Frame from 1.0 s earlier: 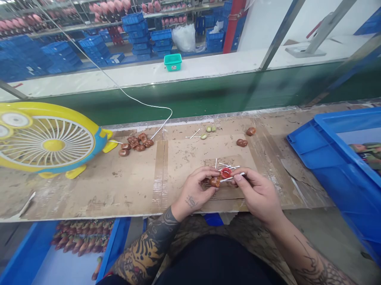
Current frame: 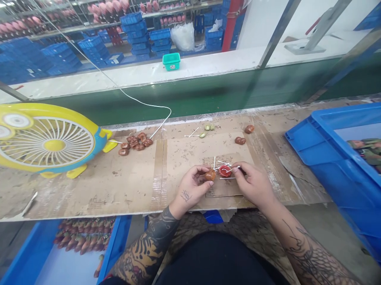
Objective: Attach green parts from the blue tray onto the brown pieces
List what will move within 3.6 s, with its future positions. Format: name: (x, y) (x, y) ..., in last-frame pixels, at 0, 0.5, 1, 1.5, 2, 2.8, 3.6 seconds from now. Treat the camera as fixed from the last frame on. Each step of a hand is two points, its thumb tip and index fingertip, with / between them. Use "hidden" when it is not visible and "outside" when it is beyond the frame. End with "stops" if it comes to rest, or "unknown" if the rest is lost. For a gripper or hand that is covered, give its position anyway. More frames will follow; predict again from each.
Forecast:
white cotton swab: (234, 169) (236, 170) (229, 173) (233, 169) (228, 174) (238, 167) (233, 168)
left hand: (215, 183)/(207, 173) (217, 184)/(213, 174) (218, 184)/(215, 172) (211, 175)/(209, 167) (215, 177)/(214, 170) (217, 184)/(210, 169) (217, 183)/(209, 168)
right hand: (236, 168)/(232, 169) (239, 168)/(235, 168) (232, 172)/(226, 173) (235, 168)/(232, 169) (229, 173)/(225, 174) (239, 167)/(236, 168) (235, 168)/(231, 168)

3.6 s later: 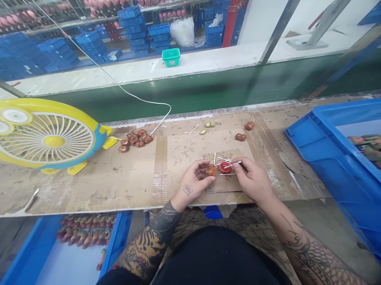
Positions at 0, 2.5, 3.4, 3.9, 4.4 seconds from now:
brown plastic piece: (211, 170) (281, 175) (245, 180) (260, 183) hidden
green toy part: hidden outside (265, 183) (281, 189) (260, 197)
left hand: (217, 178)/(209, 164) (296, 176)/(270, 167) (253, 196)/(243, 169) (255, 194)/(250, 174) unknown
right hand: (235, 163)/(231, 164) outside (261, 188)/(260, 167) (258, 190)/(257, 182) (264, 203)/(257, 196)

